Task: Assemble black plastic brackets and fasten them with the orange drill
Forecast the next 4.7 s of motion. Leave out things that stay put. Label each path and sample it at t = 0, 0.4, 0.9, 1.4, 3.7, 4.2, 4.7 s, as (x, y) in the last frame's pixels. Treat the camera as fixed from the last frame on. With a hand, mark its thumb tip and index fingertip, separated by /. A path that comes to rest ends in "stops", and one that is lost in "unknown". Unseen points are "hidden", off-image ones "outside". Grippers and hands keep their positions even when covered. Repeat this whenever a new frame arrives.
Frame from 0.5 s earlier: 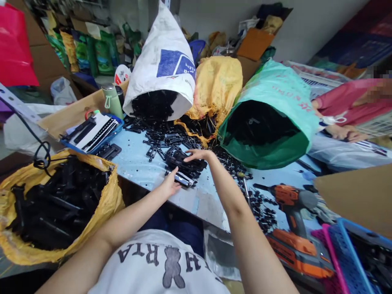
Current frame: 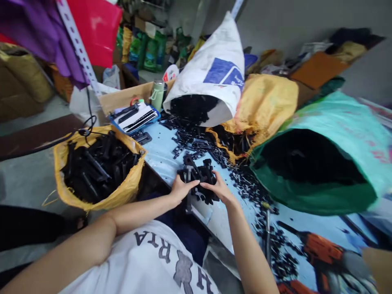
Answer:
bunch of assembled black brackets: (201, 179) (105, 152) (112, 156) hidden hidden hidden hidden
black knotted cable: (88, 128) (88, 128) (65, 114) (135, 117) hidden hidden hidden
left hand: (194, 179)/(185, 172) (103, 153)/(89, 148) (82, 125)/(53, 117) (174, 143)/(164, 145) (191, 183)/(194, 182) stops
right hand: (201, 182)/(207, 170) (108, 159)/(119, 146) (129, 167)/(133, 157) (172, 185)/(171, 180) (286, 173)/(299, 164) unknown

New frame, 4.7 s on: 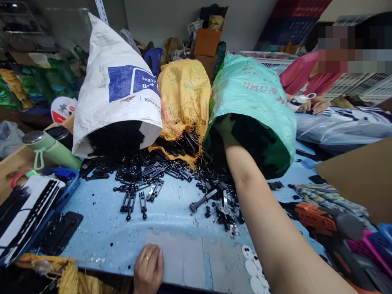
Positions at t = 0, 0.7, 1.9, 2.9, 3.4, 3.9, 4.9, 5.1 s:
white sack with blue label: (118, 96) (118, 96) (118, 96) (118, 96) (118, 96) (116, 95) (113, 104) (113, 104)
left hand: (158, 253)/(163, 252) (150, 221)/(144, 210) (147, 79)/(147, 100) (154, 112)/(157, 112) (155, 109)/(158, 113) (124, 132)/(128, 131) (127, 247)/(109, 231) (130, 233)/(115, 218)
right hand: (212, 126)/(227, 116) (164, 168)/(165, 159) (151, 163)/(151, 162) (141, 166)/(140, 161) unknown

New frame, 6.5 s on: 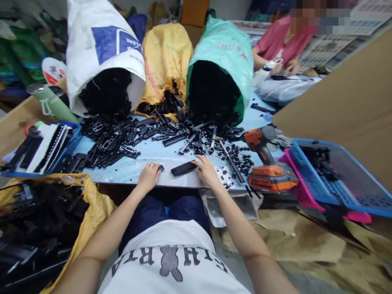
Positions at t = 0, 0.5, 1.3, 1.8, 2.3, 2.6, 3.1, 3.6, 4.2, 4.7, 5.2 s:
black plastic bracket housing: (184, 168) (174, 162) (184, 166) (177, 169) (171, 162) (168, 165) (170, 170) (165, 173) (163, 174) (170, 170) (170, 170)
short black plastic link: (159, 168) (158, 169) (158, 170) (158, 169) (162, 162) hidden hidden hidden hidden (164, 178) (164, 178)
black T-shaped plastic arm: hidden hidden hidden hidden hidden (178, 140) (183, 140) (187, 168) (189, 173) (191, 171) (187, 174)
left hand: (159, 171)/(160, 166) (159, 173)/(159, 166) (158, 173)/(159, 167) (159, 173)/(159, 167) (163, 165)/(166, 158) (163, 163)/(165, 156) (168, 173)/(178, 171) (174, 176)/(176, 170) (179, 182)/(177, 170) (186, 158)/(187, 152) (154, 159)/(156, 158)
right hand: (192, 167)/(189, 163) (177, 157)/(184, 150) (182, 162)/(178, 158) (174, 176)/(175, 165) (171, 168)/(167, 156) (167, 171)/(166, 157) (184, 135)/(194, 128) (189, 173)/(186, 167) (184, 179)/(187, 177) (191, 167)/(194, 168) (200, 156)/(201, 154)

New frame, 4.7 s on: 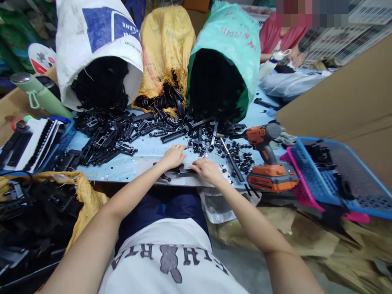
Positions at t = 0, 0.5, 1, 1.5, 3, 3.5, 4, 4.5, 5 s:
black plastic bracket housing: (170, 167) (170, 167) (168, 168) (167, 169) (168, 170) (167, 169) (168, 172) (175, 171) (178, 176)
left hand: (185, 156)/(187, 149) (152, 156)/(154, 156) (152, 164)/(156, 163) (150, 166)/(154, 164) (165, 176)/(172, 170) (159, 177)/(157, 177) (160, 179)/(159, 180) (175, 170)/(170, 170) (178, 167)/(169, 171)
right hand: (191, 166)/(194, 165) (200, 153)/(201, 151) (188, 161)/(188, 160) (184, 166)/(181, 167) (174, 169)/(175, 172) (183, 157)/(179, 149) (161, 174)/(153, 168) (190, 178)/(199, 176) (184, 182)/(182, 165)

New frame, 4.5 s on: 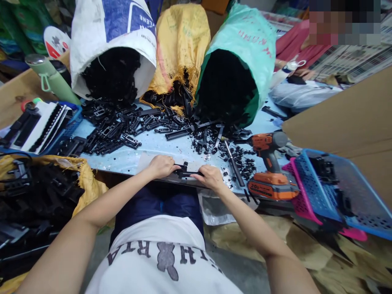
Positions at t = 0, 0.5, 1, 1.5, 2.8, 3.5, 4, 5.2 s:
black plastic bracket housing: (178, 169) (181, 174) (182, 173) (181, 171) (169, 128) (166, 138) stops
black plastic bracket housing: (178, 135) (178, 135) (178, 135) (178, 135) (178, 135) (172, 156) (172, 151) (171, 163)
short black plastic link: hidden hidden hidden hidden hidden (156, 143) (163, 153) hidden
left hand: (178, 167)/(172, 167) (181, 164)/(172, 168) (182, 165)/(173, 168) (181, 161)/(173, 164) (163, 128)/(159, 121) (155, 145)/(157, 140) (165, 155)/(168, 147) (170, 165)/(175, 160)
right hand: (192, 177)/(200, 177) (185, 180)/(186, 164) (188, 179)/(187, 169) (184, 176)/(186, 166) (177, 133)/(178, 132) (169, 163)/(169, 152) (171, 158)/(167, 146) (207, 130)/(206, 125)

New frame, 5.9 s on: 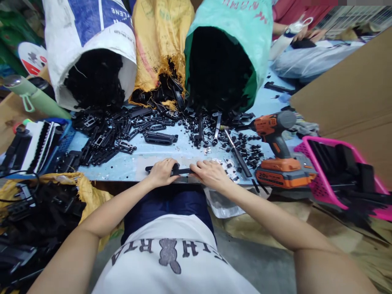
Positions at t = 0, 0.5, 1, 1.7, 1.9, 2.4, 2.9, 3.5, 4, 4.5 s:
black plastic bracket housing: (162, 169) (172, 165) (172, 165) (170, 166) (170, 165) (176, 167) (174, 167) (185, 203) (170, 166) (162, 140)
left hand: (180, 176)/(176, 165) (190, 140)/(194, 138) (172, 147)/(172, 141) (157, 166)/(159, 160) (155, 165)/(160, 159) (176, 175)/(176, 161) (182, 175)/(179, 164) (173, 192)/(173, 195) (180, 177)/(177, 159) (124, 139)/(118, 142)
right hand: (191, 174)/(193, 169) (198, 166)/(201, 164) (210, 147)/(207, 145) (190, 159)/(190, 154) (184, 162)/(184, 159) (185, 175)/(184, 162) (187, 174)/(183, 164) (203, 208)/(202, 202) (170, 130)/(172, 126) (177, 109)/(184, 104)

